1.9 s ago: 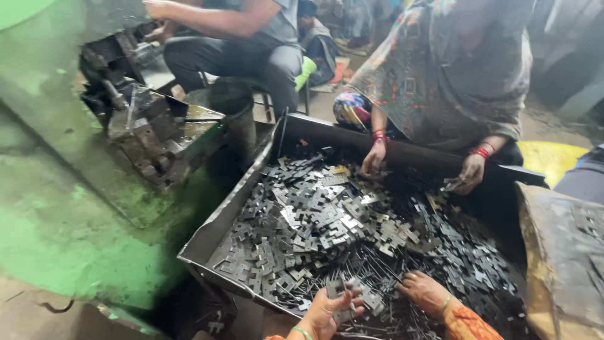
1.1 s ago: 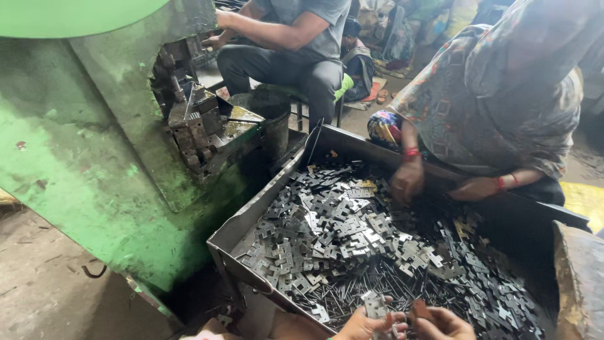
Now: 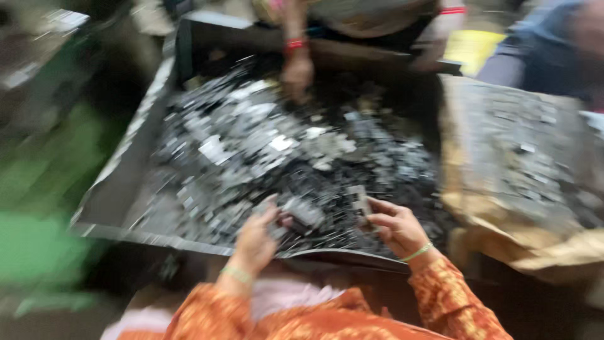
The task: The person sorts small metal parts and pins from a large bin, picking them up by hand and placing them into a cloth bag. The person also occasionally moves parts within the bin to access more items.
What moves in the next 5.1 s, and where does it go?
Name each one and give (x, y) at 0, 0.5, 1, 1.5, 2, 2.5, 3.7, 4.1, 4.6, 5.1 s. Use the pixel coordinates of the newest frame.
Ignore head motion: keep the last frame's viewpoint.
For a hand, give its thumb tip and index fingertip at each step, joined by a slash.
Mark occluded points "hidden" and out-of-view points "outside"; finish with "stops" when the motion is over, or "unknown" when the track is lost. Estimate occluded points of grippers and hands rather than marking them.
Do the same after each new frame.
small stack of silver hinge plates: (272, 217) (255, 224) (266, 210) (263, 199) (265, 213) (269, 215) (275, 211) (276, 211) (275, 210) (273, 208)
notched metal hinge plate: (359, 206) (425, 188) hidden hidden hidden hidden hidden hidden hidden hidden
notched metal hinge plate: hidden hidden hidden hidden hidden hidden (375, 192) (378, 165) (325, 188) (358, 182)
left hand: (272, 208)/(277, 200) (260, 214)/(264, 197) (278, 204)/(279, 195) (280, 192)/(273, 184) (285, 211)/(279, 204) (288, 215)/(279, 204) (293, 214)/(284, 201) (295, 212)/(286, 203) (294, 211)/(285, 200) (289, 207)/(283, 196)
right hand: (371, 219)/(363, 201) (431, 196)/(432, 178) (479, 155)/(485, 139) (388, 186)/(389, 171) (381, 241)/(379, 226) (378, 178)/(383, 161) (371, 203)/(363, 190) (385, 143)/(380, 145) (323, 183)/(306, 180) (356, 192)/(349, 178)

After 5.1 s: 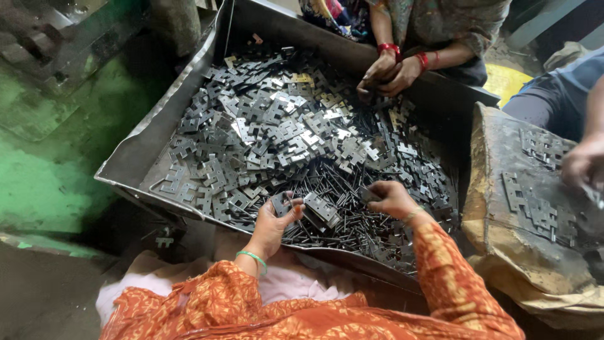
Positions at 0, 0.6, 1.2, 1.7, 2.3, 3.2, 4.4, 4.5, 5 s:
small stack of silver hinge plates: (282, 203) (309, 215) hidden hidden (261, 217) (280, 218) hidden hidden hidden
notched metal hinge plate: (370, 195) (319, 207) (402, 210) (561, 196) hidden hidden hidden hidden hidden
notched metal hinge plate: hidden hidden hidden hidden hidden (400, 204) (557, 182) (553, 195) hidden
left hand: (299, 206)/(294, 194) (321, 215)/(324, 215) (286, 229)/(279, 225) (274, 225)/(275, 222) (254, 189)/(260, 192) (289, 205)/(294, 198) (313, 218)/(296, 194) (314, 214)/(296, 193) (317, 195)/(306, 193)
right hand: (366, 205)/(362, 190) (329, 234)/(327, 217) (410, 216)/(408, 201) (560, 196)/(560, 187) (402, 231)/(397, 217) (396, 192)/(395, 185) (563, 191)/(564, 176) (561, 189)/(555, 185) (350, 222)/(355, 199)

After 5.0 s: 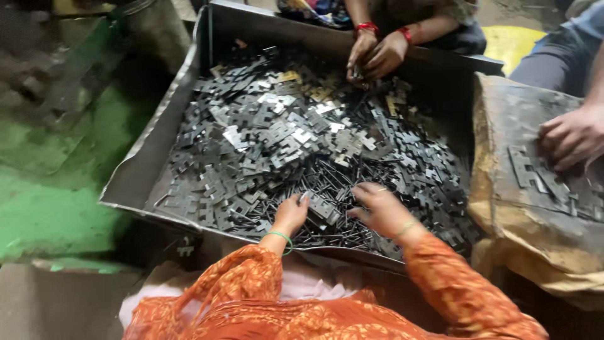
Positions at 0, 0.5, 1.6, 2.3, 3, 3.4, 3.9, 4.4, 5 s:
small stack of silver hinge plates: (321, 207) (316, 203) (280, 221) (280, 217) (280, 215) (279, 215) (274, 211) (284, 216) (281, 220)
notched metal hinge plate: hidden hidden hidden (392, 202) hidden hidden (293, 212) (307, 208) (577, 138)
left hand: (313, 190)/(304, 190) (308, 179)/(308, 199) (282, 205)/(279, 204) (287, 207)/(288, 205) (284, 205)/(291, 202) (280, 204)/(288, 199) (284, 202)/(294, 200) (290, 209)/(295, 202) (280, 208)/(290, 204)
right hand: (350, 214)/(352, 190) (318, 212)/(318, 195) (412, 200)/(416, 183) (395, 197)/(396, 193) (337, 172)/(329, 156) (336, 175)/(335, 165) (295, 235)/(291, 205) (315, 215)/(306, 197) (564, 146)/(580, 128)

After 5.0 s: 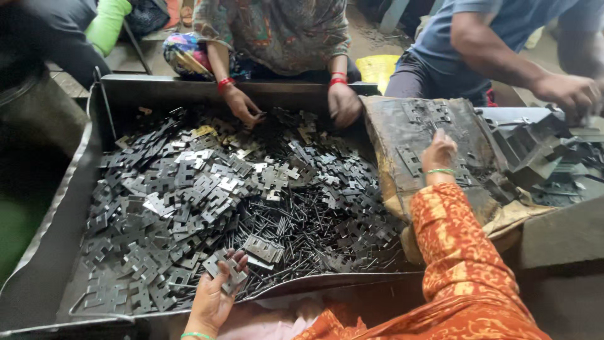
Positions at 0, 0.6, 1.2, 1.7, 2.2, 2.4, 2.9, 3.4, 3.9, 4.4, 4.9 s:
small stack of silver hinge plates: (225, 271) (225, 269) (226, 256) (219, 261) (223, 262) (221, 261) (225, 259) (236, 255) (233, 270) (210, 267) (207, 271)
notched metal hinge plate: hidden hidden hidden (338, 185) (319, 191) (311, 193) (291, 199) (250, 243) (313, 192) (415, 146) hidden
left hand: (221, 260)/(231, 251) (226, 259)/(230, 248) (231, 242)/(232, 237) (224, 250)/(225, 242) (223, 251)/(225, 242) (225, 250)/(225, 241) (228, 248)/(227, 239) (252, 249)/(252, 242) (237, 255)/(241, 248) (212, 254)/(219, 251) (219, 260)/(213, 250)
right hand: (430, 137)/(434, 122) (331, 207)/(317, 192) (332, 202)/(320, 185) (341, 177)/(336, 172) (288, 203)/(277, 189) (286, 205)/(279, 201) (284, 205)/(279, 195) (263, 268)/(252, 249) (324, 205)/(320, 192) (412, 148)/(408, 135) (350, 233)/(349, 215)

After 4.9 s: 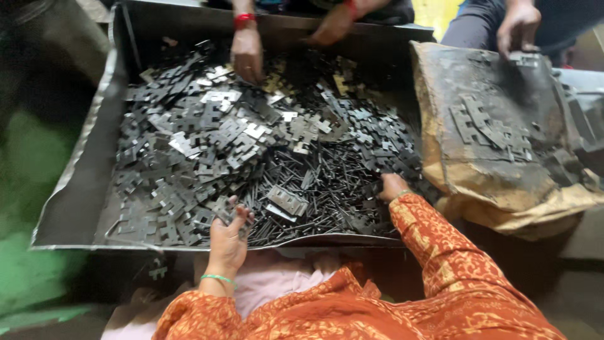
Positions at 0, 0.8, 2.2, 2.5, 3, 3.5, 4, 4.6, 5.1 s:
small stack of silver hinge plates: (229, 216) (237, 211) (269, 206) (257, 216) (232, 210) (225, 213) (228, 213) stops
notched metal hinge plate: hidden (363, 163) (281, 194) (339, 164) (508, 105) hidden hidden hidden hidden
left hand: (241, 207)/(236, 196) (248, 204)/(239, 195) (286, 205)/(285, 198) (262, 207)/(266, 202) (240, 203)/(237, 193) (243, 211)/(231, 199) (249, 211)/(235, 197) stops
right hand: (375, 196)/(377, 178) (357, 161)/(362, 155) (298, 221)/(287, 198) (351, 172)/(346, 162) (512, 96)/(509, 92) (398, 231)/(386, 202) (411, 230)/(400, 214) (413, 232)/(407, 222) (407, 209)/(399, 195)

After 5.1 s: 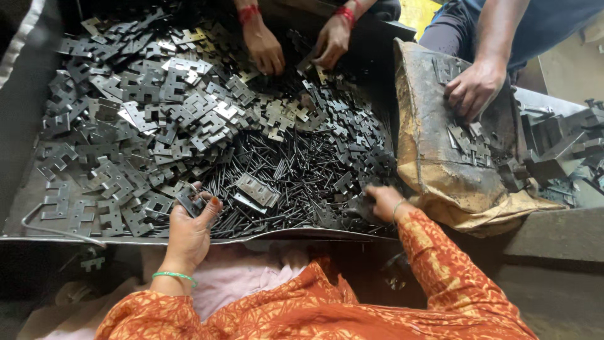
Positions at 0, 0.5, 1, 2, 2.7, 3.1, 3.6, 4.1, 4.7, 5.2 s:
small stack of silver hinge plates: (191, 199) (188, 202) (188, 202) (192, 201) (194, 199) (195, 197) (199, 194) (200, 191) (221, 196) (185, 194)
rusty notched hinge plate: hidden hidden hidden hidden (340, 192) (319, 140) (304, 148) (278, 162) (242, 182) (306, 167)
left hand: (214, 201)/(200, 184) (211, 202)/(197, 185) (211, 202)/(197, 186) (213, 202)/(201, 185) (216, 201)/(204, 184) (217, 200)/(206, 182) (215, 194)/(211, 179) (213, 189)/(211, 177) (244, 193)/(242, 186) (198, 202)/(211, 185)
right hand: (371, 205)/(364, 191) (347, 202)/(347, 178) (345, 232)/(347, 199) (348, 232)/(345, 213) (353, 199)/(349, 193) (328, 143)/(327, 140) (311, 156)/(305, 149) (275, 170)/(272, 169) (247, 207)/(240, 192) (317, 170)/(309, 159)

